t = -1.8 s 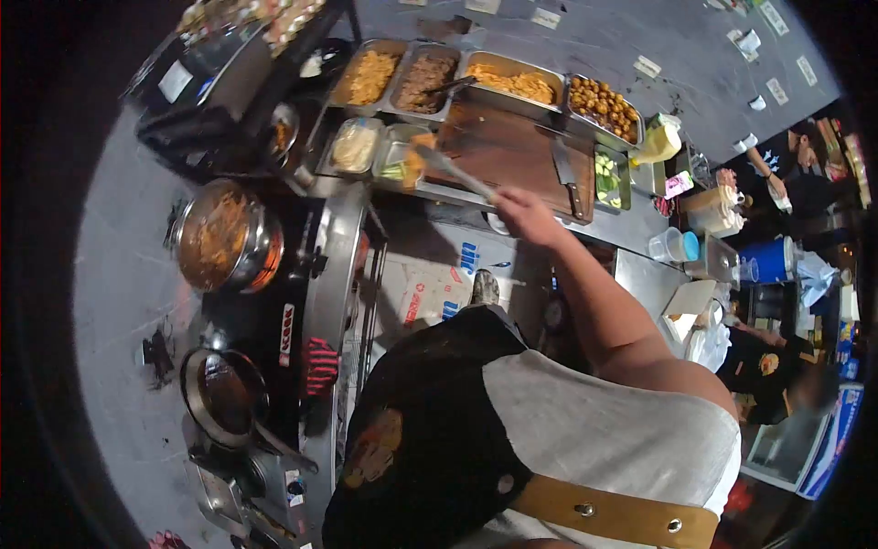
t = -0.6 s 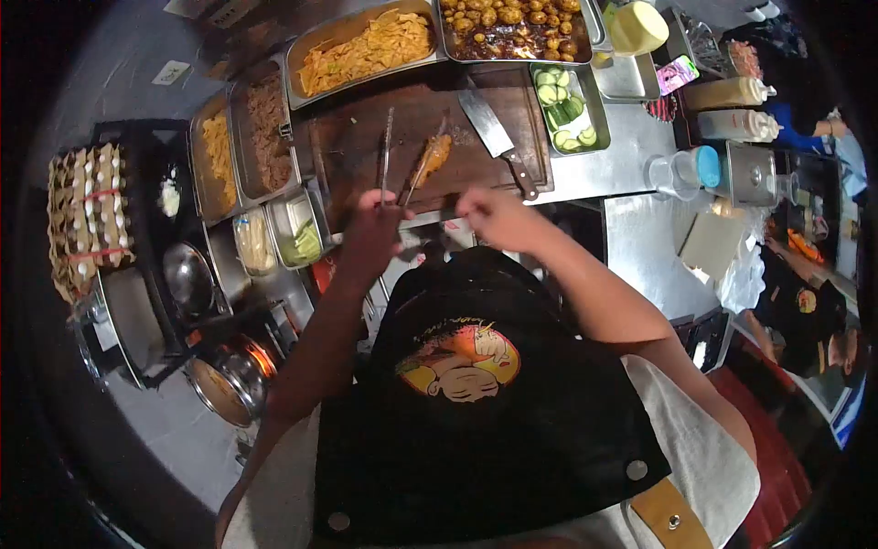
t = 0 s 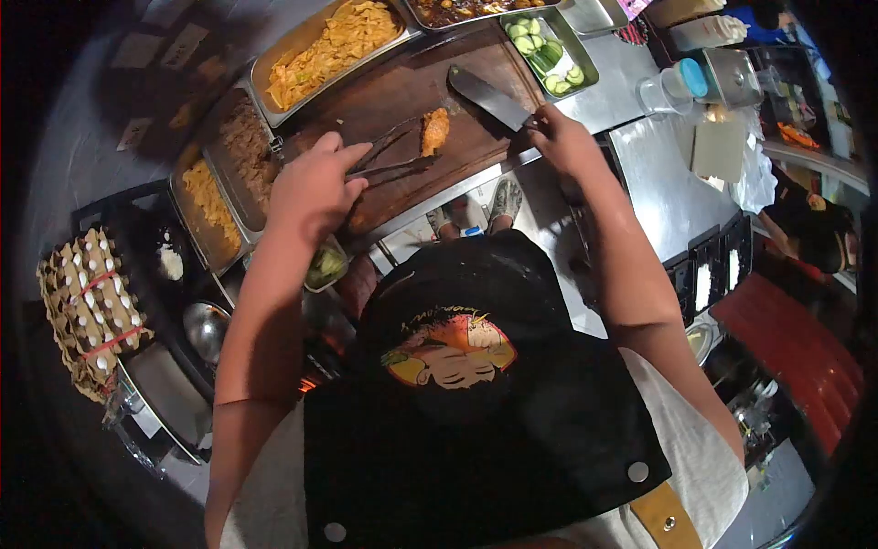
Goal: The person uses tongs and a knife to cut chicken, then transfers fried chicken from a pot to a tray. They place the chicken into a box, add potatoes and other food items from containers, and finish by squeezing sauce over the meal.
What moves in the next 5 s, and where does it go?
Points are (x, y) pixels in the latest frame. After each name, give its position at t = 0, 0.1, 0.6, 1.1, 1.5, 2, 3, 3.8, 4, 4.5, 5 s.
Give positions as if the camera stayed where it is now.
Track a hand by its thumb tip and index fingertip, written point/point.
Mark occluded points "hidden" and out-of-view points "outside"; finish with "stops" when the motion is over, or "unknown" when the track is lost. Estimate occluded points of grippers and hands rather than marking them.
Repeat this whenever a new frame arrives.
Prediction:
large kitchen knife: (499, 106) (508, 117) (483, 140) (478, 139) (460, 136) (444, 127) (436, 130) (421, 126) (420, 130) (416, 146) (463, 119)
left hand: (359, 181)/(364, 144) (363, 174)/(372, 138) (361, 166)/(371, 135) (363, 167)/(369, 139) (365, 164)/(373, 140) (363, 161)/(373, 144) (365, 162)/(374, 143) (363, 162)/(371, 145) (362, 155)/(369, 152) (364, 165)/(370, 158) (364, 170)/(376, 154)
right hand: (532, 133)/(539, 113) (553, 140)/(555, 122) (530, 130)/(536, 119) (523, 126)/(527, 115) (507, 111)/(507, 110) (467, 110)/(472, 98) (464, 113)/(469, 98) (464, 97)/(470, 91) (450, 100)/(455, 91) (429, 133)/(442, 109) (503, 108)/(523, 107)

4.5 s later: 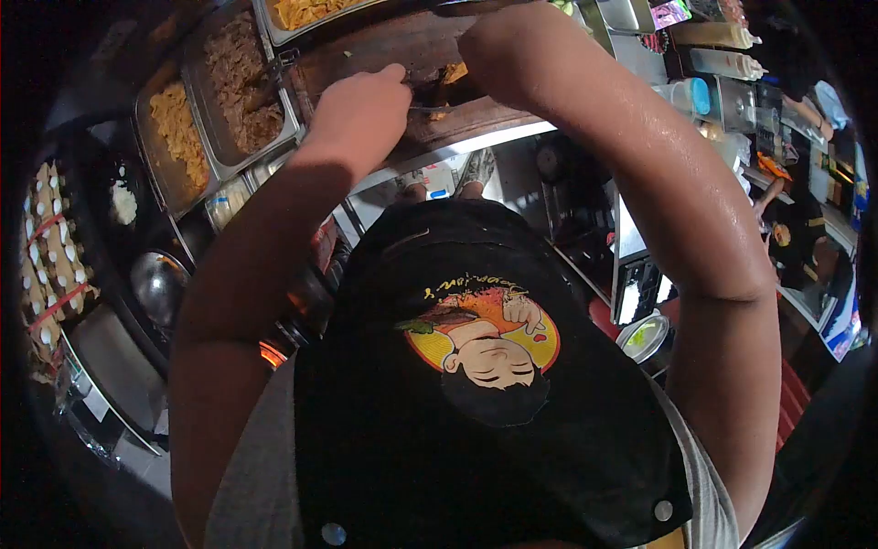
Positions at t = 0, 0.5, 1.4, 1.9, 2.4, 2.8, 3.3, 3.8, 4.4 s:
metal tongs: (416, 102) (415, 106) (424, 85) (429, 80) (436, 83) (447, 82) (464, 66) (476, 61) (476, 59)
large kitchen knife: (464, 91) (501, 78) (542, 82) (535, 71) (534, 64) (540, 68) (561, 69) (542, 66) (555, 67)
fried chicken drumstick: (447, 82) (447, 89) (463, 71) (466, 66) (486, 57) (492, 60) (502, 54) stops
left hand: (388, 101)/(393, 94) (386, 106)/(401, 92) (396, 94)/(396, 94) (403, 93)/(402, 89) (407, 94)/(408, 86) (419, 80)/(420, 74) (436, 74)/(438, 70) (450, 79)/(450, 75) (451, 85)/(448, 82)
right hand: (484, 80)/(498, 61) (547, 77)/(560, 82) (593, 96)/(597, 110) (580, 77)/(591, 84) (576, 73)/(584, 77) (588, 83)/(591, 84) (605, 81)/(610, 87) (590, 87)/(584, 92) (597, 87)/(605, 99)

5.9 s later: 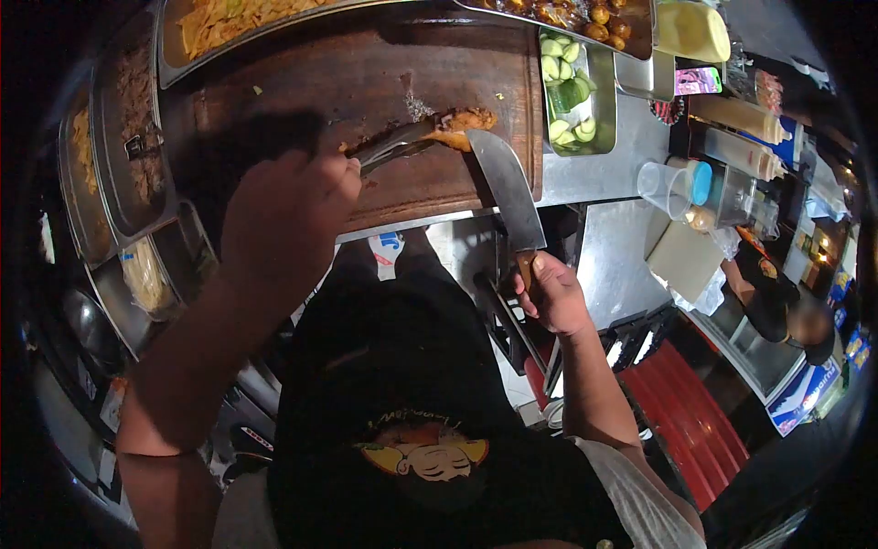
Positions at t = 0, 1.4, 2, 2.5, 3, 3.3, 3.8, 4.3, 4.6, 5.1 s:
metal tongs: (384, 145) (354, 275) (237, 542) (179, 485) (192, 531) (203, 518) (176, 480) (164, 455) (154, 450) (157, 480)
large kitchen knife: (512, 199) (515, 153) (433, 137) (424, 110) (394, 179) stops
fried chicken drumstick: (446, 130) (391, 167) (193, 535) (172, 469) hidden hidden hidden hidden hidden hidden
left hand: (332, 196)/(349, 171) (357, 341)/(337, 309) (270, 547)/(260, 544) (196, 494)/(192, 493) (227, 540)/(214, 525) (251, 527)/(232, 520) outside outside outside outside
right hand: (540, 253)/(521, 265) (558, 174)/(551, 168) (479, 151)/(480, 129) (462, 140)/(478, 109) (288, 400)/(280, 383) (234, 527)/(223, 511) (172, 479)/(163, 475) (151, 462)/(141, 454) (150, 453)/(140, 445) (158, 486)/(144, 476)

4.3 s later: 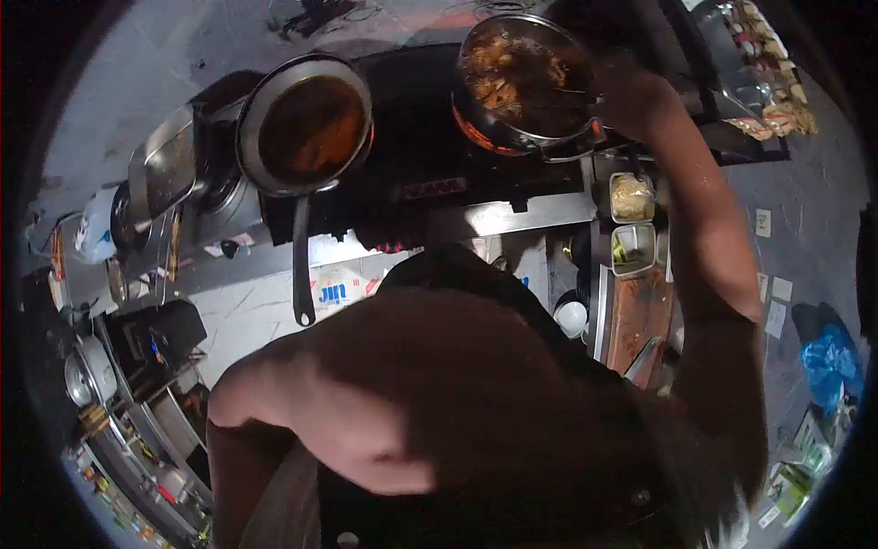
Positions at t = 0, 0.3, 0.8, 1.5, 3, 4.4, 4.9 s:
metal tongs: (565, 96) (564, 76) (596, 85) (559, 108) (537, 52) (594, 90) (594, 85)
rectangular steel tray: (167, 163) (167, 163) (167, 163) (167, 163) (163, 164) (400, 173) (419, 188)
fried chicken piece: hidden hidden hidden hidden (551, 78) (568, 51) (568, 48)
left hand: (490, 453)/(503, 432) (408, 320)/(429, 238) (351, 274)/(351, 209) (311, 267)/(310, 218) (196, 198)/(184, 190) (352, 267)/(348, 255) (375, 269)/(375, 265)
right hand: (596, 93)/(597, 78) (586, 88)/(587, 73) (613, 98)/(618, 83) (576, 112)/(597, 101) (546, 44)/(546, 36) (617, 116)/(618, 111) (625, 115)/(629, 106)

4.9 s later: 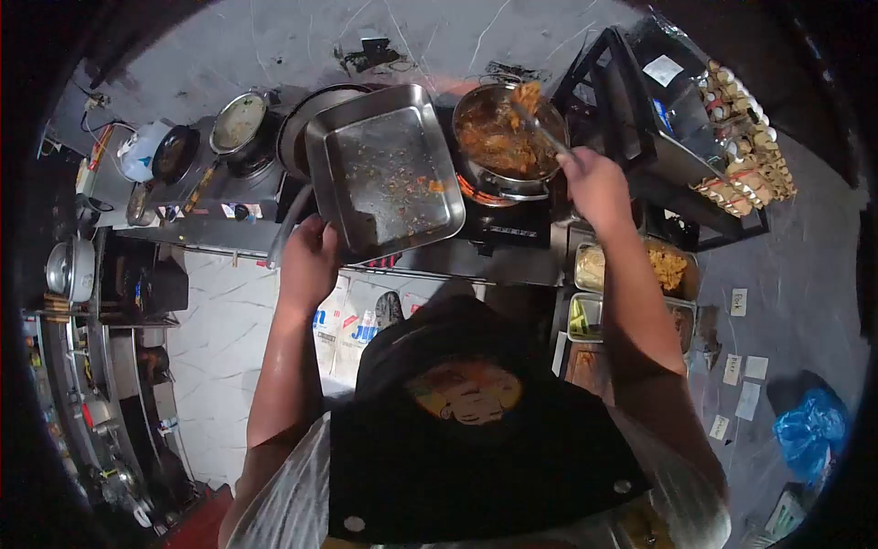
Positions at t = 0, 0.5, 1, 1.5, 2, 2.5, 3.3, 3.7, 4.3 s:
metal tongs: (543, 130) (541, 130) (542, 123) (537, 127) (539, 140) (540, 128) (540, 121) (540, 150) (538, 126)
rectangular steel tray: (384, 172) (329, 151) (349, 142) (405, 156) (403, 162) (393, 168) (407, 177) (391, 179) (382, 175)
fried chicken piece: (524, 100) (534, 95) (529, 88) (523, 102) (528, 114) (530, 100) (367, 152) (350, 154) (343, 150)
left hand: (335, 222)/(338, 226) (284, 198)/(279, 210) (293, 186)/(296, 196) (346, 194)/(347, 193) (347, 198)/(348, 206) (342, 198)/(342, 208) (354, 211)/(357, 214) (338, 217)/(342, 219) (331, 215)/(333, 219)

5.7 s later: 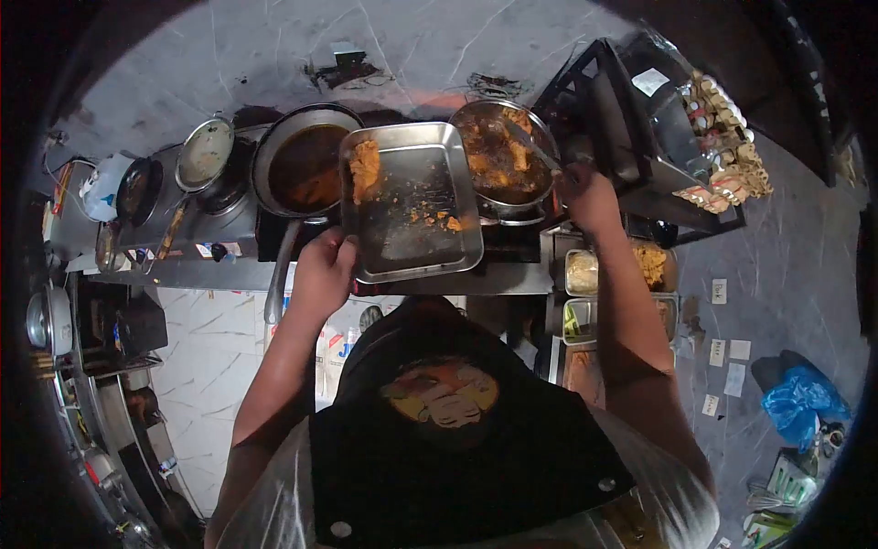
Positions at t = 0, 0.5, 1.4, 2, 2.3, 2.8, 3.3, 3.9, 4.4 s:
metal tongs: (535, 148) (532, 149) (531, 145) (429, 179) (545, 128) (526, 167) (537, 151) (542, 153) (547, 147)
rectangular steel tray: (410, 200) (410, 201) (413, 206) (419, 201) (404, 207) (383, 205) (376, 198) (395, 191) (402, 193)
fried chicken piece: (365, 167) (364, 167) (366, 174) (373, 172) (352, 176) (329, 178) (324, 172) (345, 159) (351, 160)
fried chicken piece: (517, 130) (515, 129) (517, 122) (404, 175) (377, 183) (357, 180) (351, 173) (372, 166) (379, 164)
small fried chicken piece: hidden hidden hidden hidden hidden hidden (509, 122) (525, 116) (527, 107)
left hand: (352, 233)/(352, 247) (352, 235)/(353, 244) (357, 241)/(360, 250) (368, 239)/(370, 245) (348, 247)/(352, 244) (327, 249)/(331, 259) (322, 246)/(328, 242) (339, 230)/(342, 234) (345, 231)/(348, 241)
right hand: (562, 170)/(567, 168) (551, 169)/(562, 172) (549, 168)/(559, 171) (463, 196)/(480, 198) (571, 152)/(580, 158) (539, 164)/(544, 159) (549, 171)/(559, 164) (560, 174)/(568, 175) (564, 176)/(570, 175)

